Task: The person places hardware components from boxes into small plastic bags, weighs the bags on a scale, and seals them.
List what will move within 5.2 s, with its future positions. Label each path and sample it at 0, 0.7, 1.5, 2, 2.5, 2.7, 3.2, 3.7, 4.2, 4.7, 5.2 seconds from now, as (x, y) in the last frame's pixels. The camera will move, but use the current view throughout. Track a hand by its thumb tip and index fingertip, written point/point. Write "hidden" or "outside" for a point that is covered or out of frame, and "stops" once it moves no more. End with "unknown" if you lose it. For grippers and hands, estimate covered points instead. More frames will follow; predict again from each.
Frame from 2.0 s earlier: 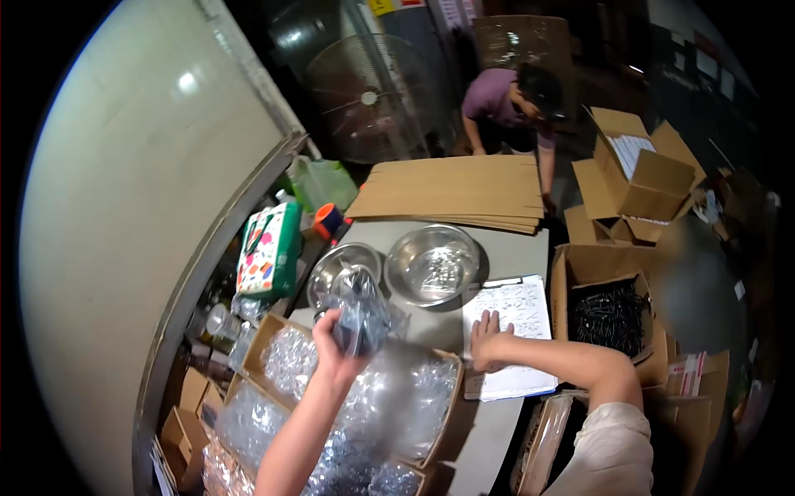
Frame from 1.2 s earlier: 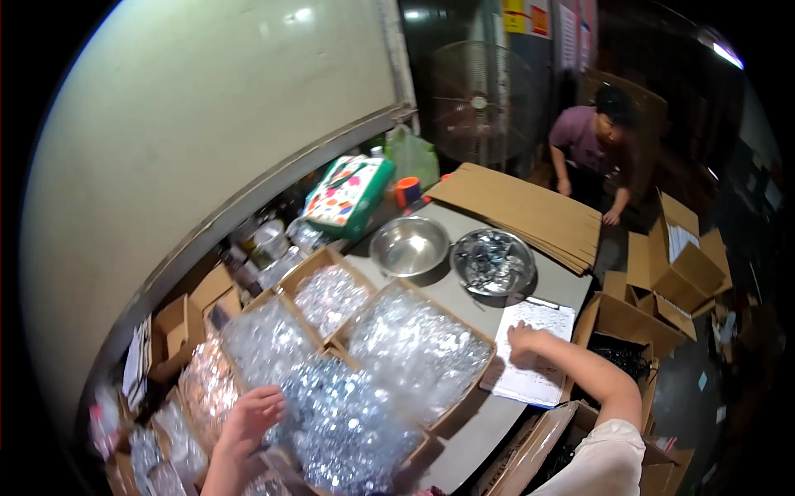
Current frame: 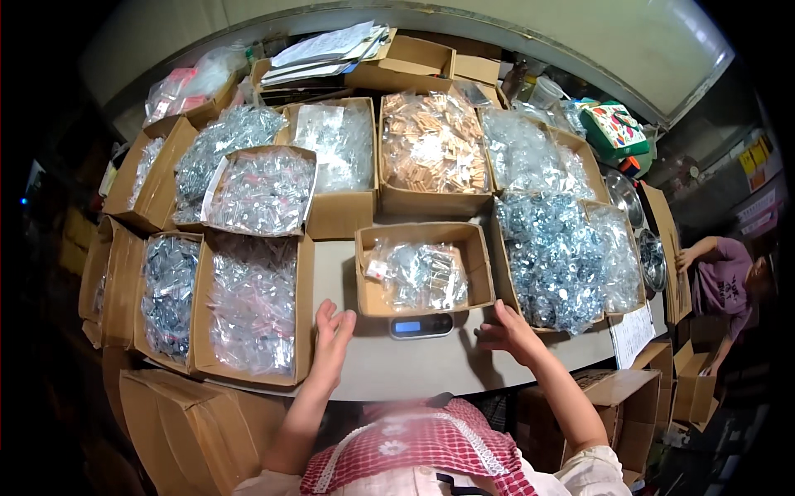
small cardboard weighing tray: (424, 269) (481, 282) (683, 229) (652, 189) (679, 198) (680, 186) (506, 219) (423, 261) stops
pile of assorted hardware bags: (419, 274) (468, 282) (677, 232) (628, 201) stops
small bag of white parts: hidden hidden hidden hidden hidden hidden hidden hidden hidden (140, 157) (201, 156)
left hand: (347, 314)/(329, 301) (383, 324)/(381, 286) (372, 289)/(362, 278) (345, 321)/(331, 308) (355, 334)/(345, 318) (350, 334)/(342, 320) (348, 315)/(317, 289) (149, 216)/(142, 199) (165, 176)/(161, 166) (135, 143)/(139, 141) (202, 129)/(202, 136)
right hand: (498, 304)/(492, 305) (550, 315)/(519, 289) (693, 263)/(683, 257) (644, 207)/(665, 208) (669, 218)/(693, 218) (689, 218)/(685, 220) (584, 237)/(545, 235) (489, 261)/(473, 265) (515, 344)/(505, 341) (508, 340)/(498, 339) (497, 339)/(493, 341)

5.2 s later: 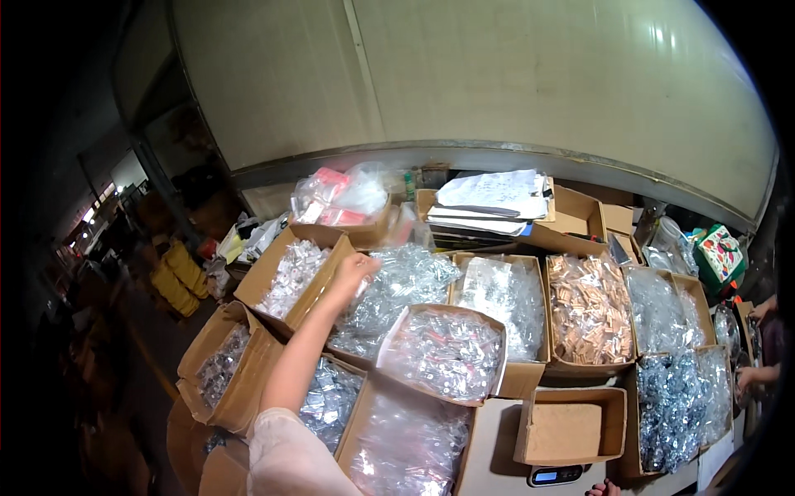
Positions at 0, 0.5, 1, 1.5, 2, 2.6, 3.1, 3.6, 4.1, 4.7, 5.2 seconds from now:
small bag of white parts: (363, 280) (421, 330) (497, 388) (544, 447) stops
small bag of silver screws: hidden (381, 272) (514, 386) (553, 435) (553, 435) (553, 435) hidden hidden hidden hidden hidden
small clear hardware bag: hidden hidden hidden hidden (539, 301) (577, 383) hidden hidden hidden hidden hidden
small clear hardware bag: hidden hidden hidden hidden hidden hidden (653, 330) (661, 356) (577, 420) hidden hidden
small bag of silver fittings: hidden hidden hidden hidden hidden hidden hidden hidden (677, 329) (691, 324) (602, 408)
left hand: (378, 263)/(375, 268) (393, 268)/(391, 272) (540, 370)/(538, 377) (520, 312)/(512, 307) (542, 294)/(545, 299) (605, 374)/(596, 380) (577, 426)/(586, 406) (637, 385)/(625, 371) (583, 414)/(579, 408) (628, 404)/(623, 398) (612, 414)/(612, 402)
right hand: (608, 480)/(604, 482) (608, 481)/(608, 486) (605, 481)/(601, 479) (601, 486)/(598, 484) (601, 486)/(598, 484) (605, 482)/(600, 480) (654, 332)/(657, 327) (672, 339)/(667, 345) (680, 330)/(680, 326) (702, 330)/(691, 321) (716, 359)/(712, 357)

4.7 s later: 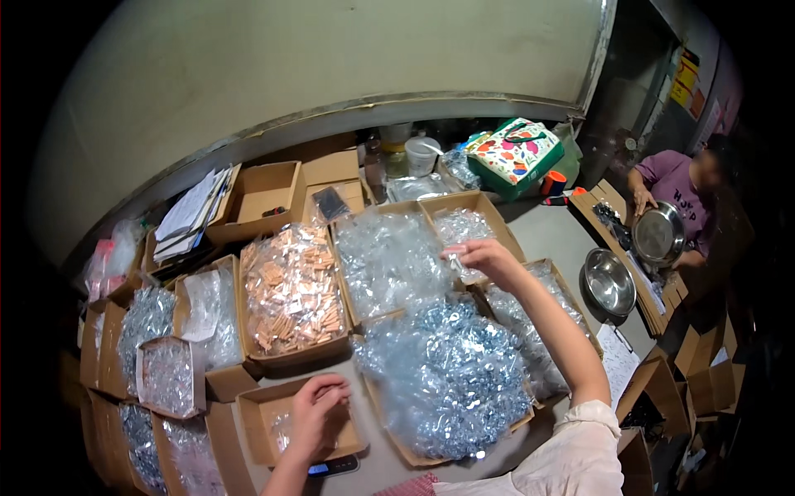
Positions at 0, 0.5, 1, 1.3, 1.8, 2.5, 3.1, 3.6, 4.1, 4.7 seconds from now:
small bag of silver fittings: (455, 255) (318, 397) (321, 401) hidden hidden hidden hidden hidden hidden hidden
small clear hardware bag: hidden hidden (548, 294) (386, 411) (287, 419) hidden hidden hidden hidden hidden
small bag of bluish metal parts: hidden hidden hidden hidden (462, 389) (317, 455) hidden hidden hidden hidden
small bag of silver fasteners: hidden hidden hidden hidden hidden (188, 374) (256, 411) (298, 444) (331, 450) (347, 443)
left hand: (339, 392)/(342, 382) (320, 406)/(320, 391) (305, 421)/(298, 402) (372, 420)/(377, 393) (300, 438)/(293, 424) (191, 376)/(190, 372) (245, 416)/(238, 394) (256, 391)/(258, 383) (267, 397)/(275, 376) (286, 400)/(286, 391)
right hand: (466, 262)/(447, 254) (502, 297)/(495, 294) (552, 287)/(551, 287) (471, 364)/(466, 325) (470, 378)/(483, 377) (368, 461)/(358, 452) (295, 452)/(293, 442) (287, 455)/(293, 458) (323, 468)/(321, 453) (345, 460)/(345, 448)

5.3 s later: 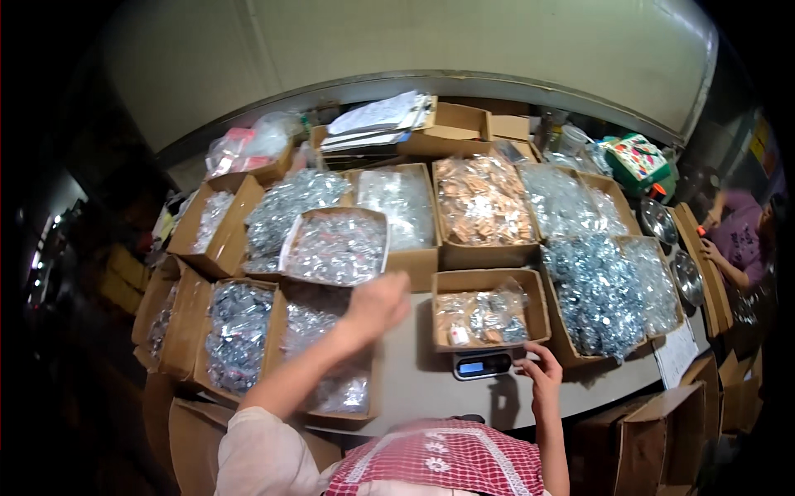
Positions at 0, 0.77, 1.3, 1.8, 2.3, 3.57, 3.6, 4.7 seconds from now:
small clear hardware bag: hidden (374, 330) (494, 312) (492, 310) hidden hidden hidden hidden
small clear hardware bag: hidden hidden (318, 345) (353, 356) (497, 313) hidden hidden hidden
small bag of metal brackets: hidden hidden hidden hidden (230, 355) (333, 357) (334, 358) (349, 369)
left hand: (406, 297)/(401, 286) (366, 320)/(365, 323) (317, 343)/(315, 333) (337, 344)/(339, 338) (242, 352)/(228, 339) (308, 370)/(304, 344) (310, 372)/(305, 346) (319, 381)/(305, 368)
right hand: (527, 360)/(528, 346) (458, 380)/(451, 372) (492, 327)/(492, 313) (373, 367)/(369, 355) (501, 335)/(496, 325) (330, 375)/(333, 339) (332, 375)/(334, 339) (341, 383)/(344, 367)

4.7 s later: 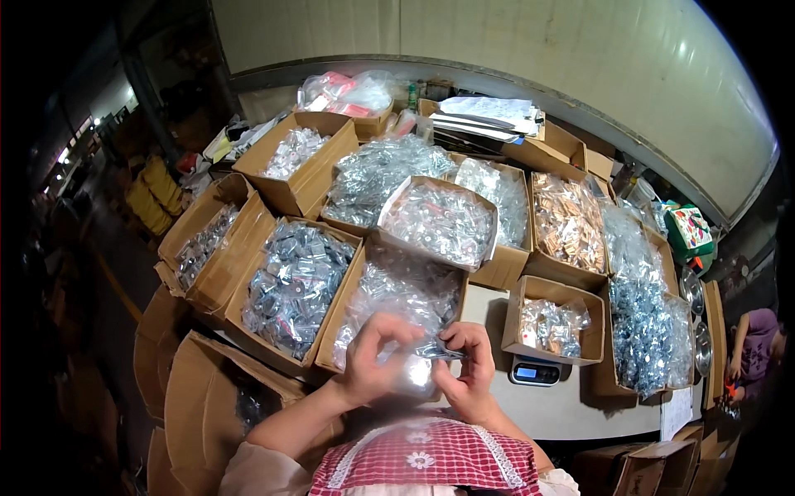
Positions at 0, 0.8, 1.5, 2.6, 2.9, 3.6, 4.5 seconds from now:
small bag of metal brackets: (431, 348) (551, 322) (551, 322) hidden hidden hidden hidden
small bag of metal plates: hidden (229, 247) (226, 225) (540, 328) hidden hidden hidden
bag of dark metal parts: hidden hidden hidden hidden hidden (264, 399) outside
left hand: (412, 355)/(406, 338) (236, 255)/(229, 248) (214, 226)/(214, 206) (349, 468)/(334, 439) (251, 461)/(240, 439) (280, 416)/(251, 391) outside/(211, 473)
right hand: (436, 361)/(451, 344) (504, 358)/(498, 349) (498, 344)/(496, 331) (511, 378)/(507, 360) (472, 426)/(465, 415) (458, 405)/(458, 394) outside/(235, 476)

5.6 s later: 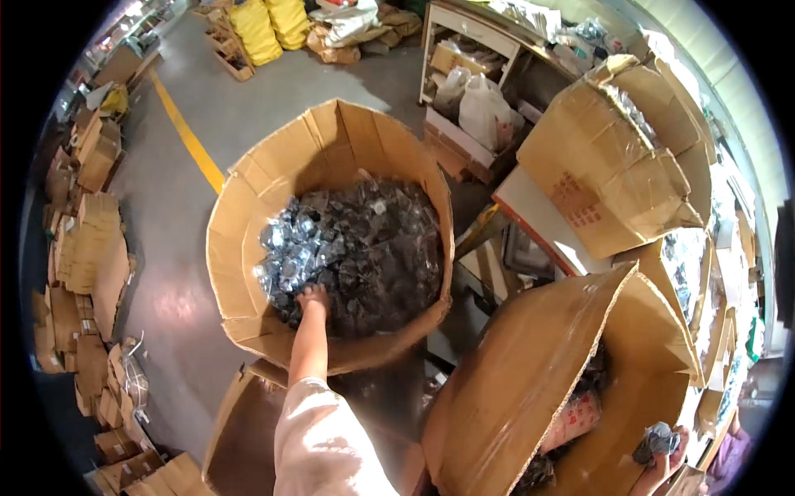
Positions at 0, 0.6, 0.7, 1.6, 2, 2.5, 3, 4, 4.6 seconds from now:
bag of dark metal parts: (656, 443) (659, 449) (651, 458) outside outside (694, 485) (697, 464) outside hidden
clear bag of black parts: (311, 295) (397, 289) (456, 354) outside outside (696, 479) (692, 473) outside hidden
left hand: (325, 315)/(319, 295) (409, 309)/(409, 279) (482, 372)/(476, 331) outside (684, 492)/outside (701, 481)/(692, 478) (699, 465)/(694, 466) unknown
right hand: (664, 444)/(677, 423) (667, 458)/(679, 435) (659, 469)/(670, 443) outside outside (693, 488)/(694, 488) (663, 492)/(662, 492) outside outside

